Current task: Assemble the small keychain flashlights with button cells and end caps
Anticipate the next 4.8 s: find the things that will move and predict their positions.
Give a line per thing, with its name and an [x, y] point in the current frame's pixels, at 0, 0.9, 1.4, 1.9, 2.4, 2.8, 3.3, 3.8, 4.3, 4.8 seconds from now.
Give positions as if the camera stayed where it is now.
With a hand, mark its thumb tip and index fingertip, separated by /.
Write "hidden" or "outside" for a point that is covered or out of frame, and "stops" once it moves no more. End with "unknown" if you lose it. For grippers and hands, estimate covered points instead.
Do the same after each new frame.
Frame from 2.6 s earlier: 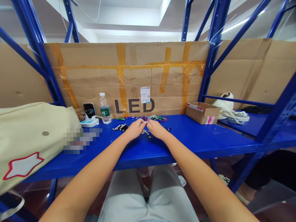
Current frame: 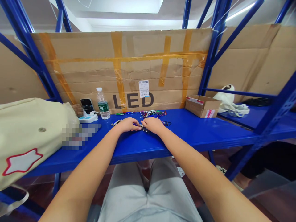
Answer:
purple mini flashlight: [140, 126] [122, 121] hidden hidden hidden hidden hidden hidden hidden hidden
blue mini flashlight: hidden hidden hidden [150, 105] [139, 110] [143, 115] [143, 117] [145, 117] [147, 114] [147, 113]
left hand: [141, 129]/[140, 129] [123, 121]/[122, 120] [148, 117]/[147, 117] [151, 107]/[147, 103] [143, 113]/[136, 103] [144, 118]/[146, 116] [142, 116]/[142, 120] [144, 115]/[144, 119] [147, 117]/[147, 116] [147, 116]/[148, 116]
right hand: [142, 121]/[144, 124] [160, 121]/[162, 122] [161, 116]/[162, 117] [154, 114]/[154, 110] [147, 116]/[144, 114] [146, 115]/[144, 115] [145, 119]/[144, 117] [145, 119]/[148, 120] [148, 115]/[149, 117] [148, 113]/[148, 118]

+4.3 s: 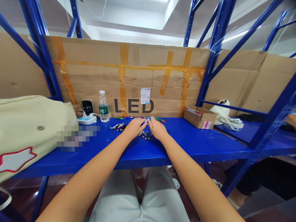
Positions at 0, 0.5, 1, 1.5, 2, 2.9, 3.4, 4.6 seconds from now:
left hand: [147, 123]/[147, 123] [147, 123]/[148, 123] [145, 124]/[146, 122] [146, 127]/[148, 125] [147, 125]/[146, 130] [147, 125]/[146, 125] [148, 123]/[147, 128] [147, 124]/[147, 125]
right hand: [148, 121]/[149, 124] [149, 120]/[148, 124] [161, 120]/[161, 123] [151, 119]/[150, 130] [147, 120]/[145, 128] [148, 119]/[148, 126] [147, 119]/[146, 125] [148, 119]/[146, 123]

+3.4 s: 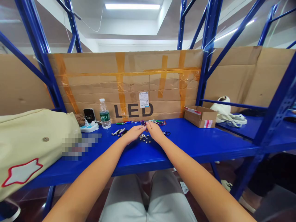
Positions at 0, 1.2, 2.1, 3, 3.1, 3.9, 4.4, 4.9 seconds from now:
blue mini flashlight: [145, 126] [143, 127] [141, 129] [125, 129] [125, 129] hidden hidden hidden
left hand: [147, 127]/[147, 132] [147, 127]/[146, 128] [144, 131]/[144, 131] [125, 131]/[125, 130] [125, 131]/[125, 130] [147, 126]/[146, 125] [140, 127]/[139, 126] [140, 122]/[138, 126]
right hand: [146, 123]/[146, 129] [147, 123]/[146, 127] [147, 124]/[147, 128] [158, 124]/[158, 127] [160, 126]/[161, 129] [160, 129]/[159, 132] [158, 128]/[158, 131] [141, 124]/[139, 123]

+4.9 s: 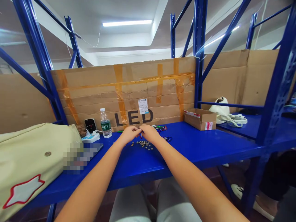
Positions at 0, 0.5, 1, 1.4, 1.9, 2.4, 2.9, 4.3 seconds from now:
left hand: [141, 129]/[139, 134] [144, 133]/[145, 130] [138, 132]/[140, 131] [136, 130]/[139, 132] [142, 135]/[143, 136] [139, 133]/[140, 133] [143, 137]/[146, 134] [143, 135]/[143, 134]
right hand: [142, 131]/[140, 130] [145, 124]/[141, 126] [141, 131]/[140, 132] [141, 131]/[144, 137] [150, 123]/[148, 128] [166, 131]/[168, 133] [147, 131]/[148, 138] [144, 131]/[146, 135]

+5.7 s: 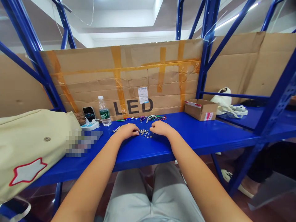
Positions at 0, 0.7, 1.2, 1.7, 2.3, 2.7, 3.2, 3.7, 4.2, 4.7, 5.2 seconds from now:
red mini flashlight: [137, 131] [128, 127] hidden hidden hidden hidden hidden hidden hidden hidden hidden
left hand: [138, 133]/[139, 133] [130, 127]/[131, 127] [138, 119]/[138, 119] unknown
right hand: [151, 129]/[154, 132] [154, 127]/[157, 130] [155, 115]/[155, 120] [158, 112]/[157, 116] [145, 121]/[145, 125] [146, 121]/[144, 119] [141, 126]/[142, 127] [144, 119]/[145, 119] [143, 122]/[144, 123] [145, 122]/[144, 122] [145, 125]/[142, 126]

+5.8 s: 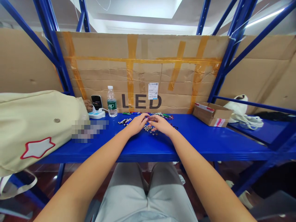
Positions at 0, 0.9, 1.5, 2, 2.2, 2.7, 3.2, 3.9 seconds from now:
purple mini flashlight: [148, 119] [148, 118] [150, 118] [149, 118] [149, 117] [149, 117] [150, 117] [149, 125]
left hand: [148, 119]/[151, 116] [148, 118]/[150, 117] [149, 121]/[150, 118] [149, 119]/[149, 116] [149, 119]/[149, 116] [149, 118]/[149, 116] [150, 121]/[152, 116] [152, 125]/[155, 122]
right hand: [149, 121]/[148, 119] [149, 120]/[147, 120] [150, 122]/[152, 125] [151, 120]/[152, 123] [151, 120]/[152, 121] [151, 120]/[152, 121] [153, 116]/[153, 119] [164, 110]/[162, 115]

